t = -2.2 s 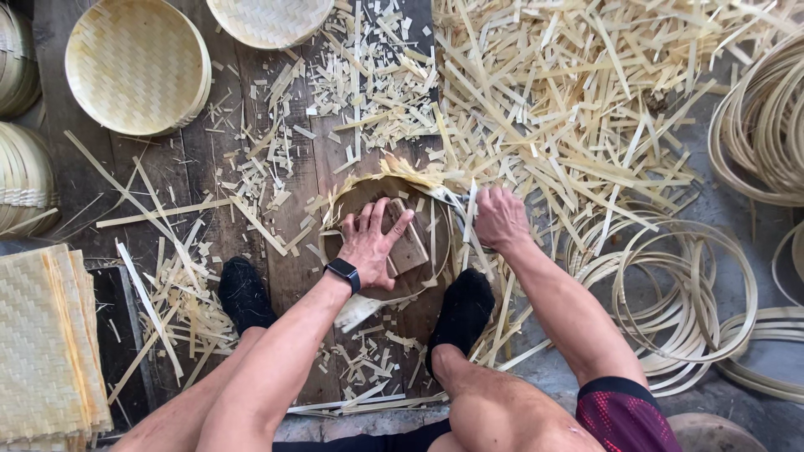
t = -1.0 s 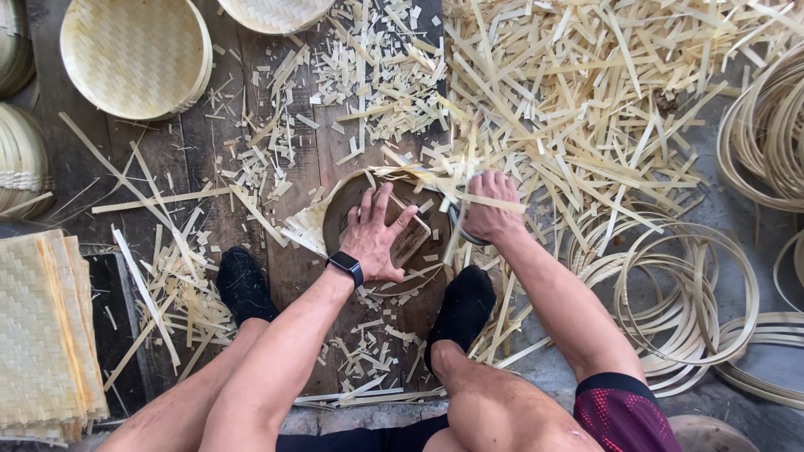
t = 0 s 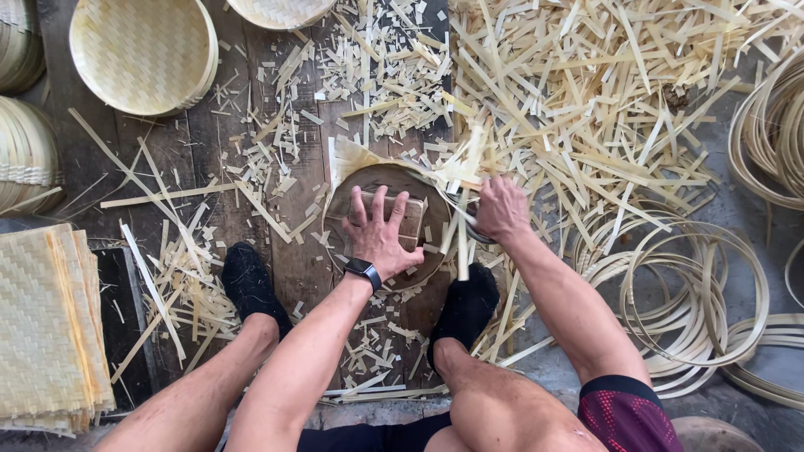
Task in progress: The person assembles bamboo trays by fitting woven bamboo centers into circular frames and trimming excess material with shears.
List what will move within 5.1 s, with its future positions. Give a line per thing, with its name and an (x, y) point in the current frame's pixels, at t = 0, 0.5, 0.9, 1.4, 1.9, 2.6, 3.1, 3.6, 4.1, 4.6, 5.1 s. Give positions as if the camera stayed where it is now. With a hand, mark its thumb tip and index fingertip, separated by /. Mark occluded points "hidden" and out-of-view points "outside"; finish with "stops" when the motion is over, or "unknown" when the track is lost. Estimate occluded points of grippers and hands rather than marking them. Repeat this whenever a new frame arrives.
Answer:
metal shears: (465, 211) (476, 207) (473, 206) (473, 207) (470, 204) (466, 192) (469, 201) (566, 179) stops
round wooden mold with block base: (387, 226) (387, 231) (388, 233) (386, 232) (385, 235) (386, 234) (385, 238) (397, 238) (420, 221) (414, 227) (416, 242)
round woven bamboo tray: (387, 226) (387, 231) (387, 233) (384, 232) (385, 235) (386, 234) (385, 238) (398, 234) (420, 221) (415, 225) (416, 242)
left hand: (418, 256)/(401, 195) (401, 277)/(423, 220) (383, 284)/(425, 238) (416, 264)/(397, 194) (406, 277)/(414, 210) (393, 282)/(414, 205) (375, 276)/(431, 249) (410, 170)/(403, 167) (444, 167)/(433, 164) (399, 164)/(391, 163) (371, 205)/(361, 204)
right hand: (488, 201)/(492, 184) (484, 203)/(498, 197) (480, 202)/(491, 195) (494, 208)/(497, 205) (480, 212)/(496, 202) (474, 211)/(497, 187) (491, 207)/(499, 206) (503, 220)/(505, 212) (476, 214)/(479, 217) (475, 220)/(487, 220) (475, 234)/(479, 239)

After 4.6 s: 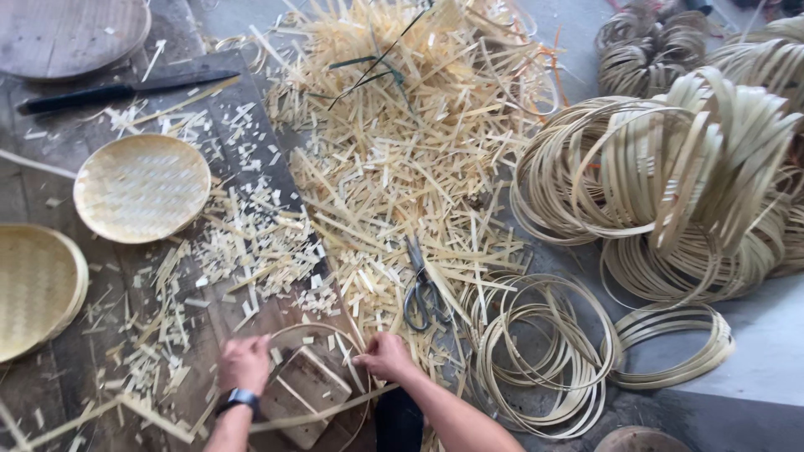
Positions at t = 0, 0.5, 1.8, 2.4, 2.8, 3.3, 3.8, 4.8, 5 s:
round wooden mold with block base: (305, 392) (310, 406) (284, 383) (282, 362) (312, 367) (283, 359) (278, 363) (267, 371) (267, 371)
round woven bamboo tray: (305, 389) (312, 406) (287, 382) (270, 351) (235, 376) (186, 384) (271, 361) outside outside
left hand: (273, 339)/(266, 340) (257, 389)/(247, 393) (280, 442)/(279, 437) (237, 404)/(238, 375) (158, 408)/(178, 391) (78, 451)/(108, 437) (242, 439)/(224, 426) (43, 352)/(55, 334) (48, 352)/(59, 336)
right hand: (357, 359)/(368, 354) (362, 371)/(368, 374) (335, 400)/(354, 359) (276, 408)/(320, 321) (339, 379)/(331, 350) (338, 361)/(314, 359) (356, 394)/(351, 391) (385, 401)/(389, 389) (382, 397)/(389, 391)

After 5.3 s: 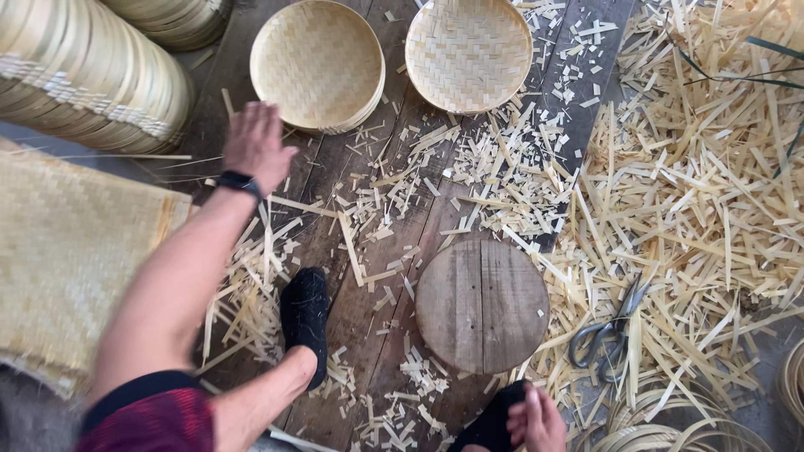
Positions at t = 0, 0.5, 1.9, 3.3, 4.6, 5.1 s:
square woven bamboo sheet: (65, 257) (40, 269) (457, 299) (463, 273) stops
thin bamboo hoop: hidden hidden hidden hidden (480, 269) (459, 276)
left hand: (295, 151)/(275, 105) (150, 279)/(87, 247) (431, 387)/(440, 361) (511, 291)/(514, 284) (381, 234)/(397, 246) (397, 259)/(393, 248)
right hand: (530, 383)/(522, 380) (464, 368)/(452, 370) (512, 337)/(513, 330) outside (584, 315)/(583, 291) (522, 298)/(532, 288)

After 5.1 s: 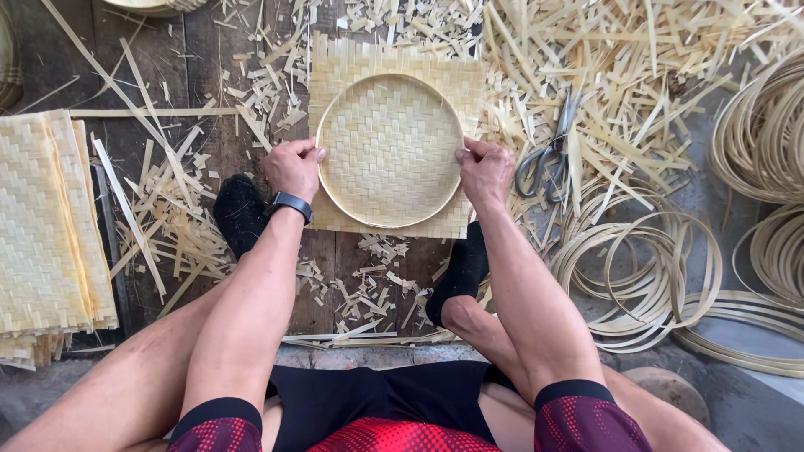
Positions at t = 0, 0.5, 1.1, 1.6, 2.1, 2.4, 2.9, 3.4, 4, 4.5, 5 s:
square woven bamboo sheet: (393, 141) (393, 141) (393, 141) (393, 141) (398, 138) (402, 137) (398, 156) (387, 161) (394, 173) (387, 173) (441, 162)
thin bamboo hoop: (391, 151) (395, 155) (394, 156) (395, 151) (398, 156) (401, 154) (399, 152) (388, 160) (394, 169) (387, 172) (441, 168)
left hand: (321, 153)/(313, 142) (327, 154)/(316, 150) (327, 156)/(321, 153) (326, 157)/(319, 153) (350, 125)/(337, 104) (388, 89)/(391, 83) (397, 74)/(391, 84) (395, 82)/(382, 97) (338, 91)/(337, 99) (345, 102)/(335, 132) (407, 189)/(399, 164)
right hand: (459, 153)/(466, 140) (463, 157)/(472, 150) (464, 159)/(471, 153) (465, 154)/(471, 148) (373, 226)/(388, 153) (360, 229)/(367, 179) (415, 83)/(415, 79) (440, 95)/(440, 125) (348, 85)/(374, 109) (398, 66)/(405, 56) (563, 204)/(560, 209)

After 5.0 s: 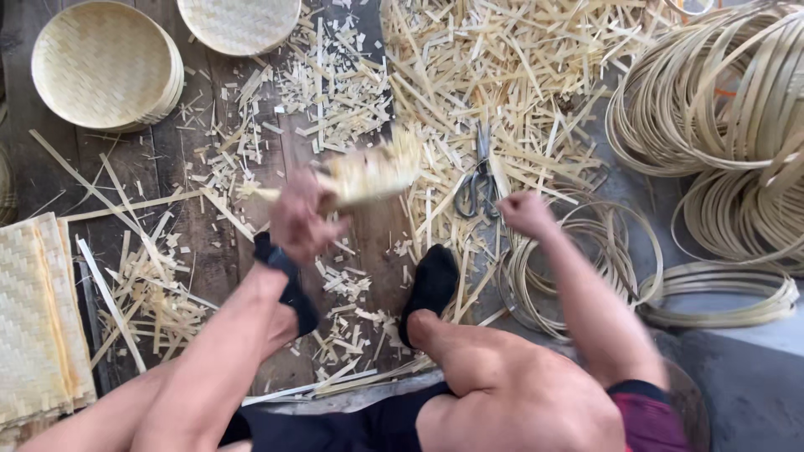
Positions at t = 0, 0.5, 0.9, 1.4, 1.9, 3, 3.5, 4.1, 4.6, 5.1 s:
metal shears: (480, 176) (487, 173) (483, 183) (447, 222) (425, 201) (422, 187) (417, 187) (414, 190) (423, 196) (430, 192)
round wooden mold with block base: (358, 173) (348, 222) (338, 207) (344, 209) (345, 209) (351, 214) (345, 216) stops
square woven bamboo sheet: (364, 182) (344, 214) (335, 200) (340, 203) (340, 204) (346, 207) stops
thin bamboo hoop: (364, 186) (348, 222) (338, 207) (344, 209) (345, 209) (351, 214) (345, 216) stops
left hand: (342, 210)/(327, 189) (320, 268)/(320, 238) (365, 237)/(341, 169) (374, 232)/(345, 175) (383, 214)/(331, 176) (372, 249)/(366, 185) (390, 228)/(346, 179) (375, 256)/(369, 191) (379, 231)/(339, 176) (380, 225)/(340, 178)
right hand: (499, 203)/(501, 209) (480, 207)/(503, 191) (477, 204)/(474, 204) (441, 234)/(460, 225) (431, 210)/(445, 203) (434, 193)/(447, 183) (424, 196)/(444, 181) (426, 198)/(436, 179) (446, 188)/(443, 182) (437, 190)/(441, 181)

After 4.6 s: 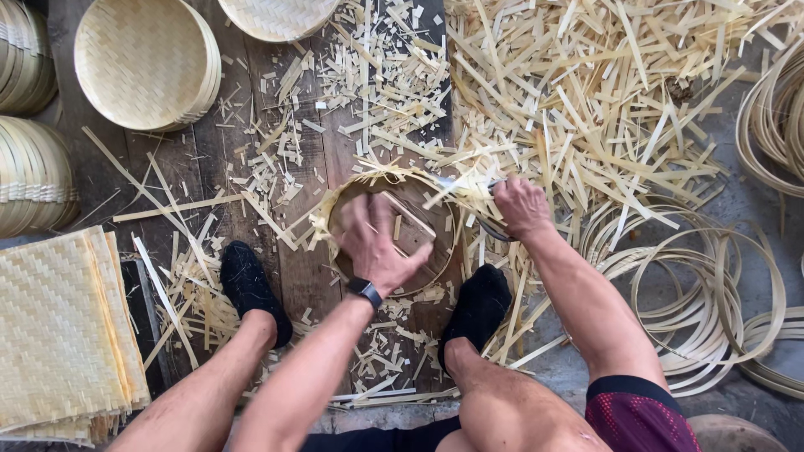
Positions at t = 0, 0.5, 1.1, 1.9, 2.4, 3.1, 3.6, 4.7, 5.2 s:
metal shears: (484, 207) (491, 206) (477, 214) (460, 197) (449, 191) (455, 197) (552, 149) (543, 162) (543, 162)
square woven bamboo sheet: (391, 230) (392, 227) (395, 233) (394, 234) (393, 236) (393, 241) (397, 239) (393, 248) (399, 231)
left hand: (430, 252)/(389, 193) (431, 245)/(391, 191) (424, 271)/(416, 206) (433, 237)/(375, 202) (431, 253)/(397, 199) (415, 281)/(423, 220) (416, 212)/(405, 178) (346, 221)/(339, 216) (345, 241)/(353, 242)
right hand: (511, 198)/(509, 191) (500, 202)/(506, 191) (489, 208)/(497, 187) (493, 207)/(493, 187) (495, 213)/(498, 207) (487, 211)/(494, 181) (539, 173)/(571, 162) (451, 249)/(459, 251) (459, 253)/(454, 254)

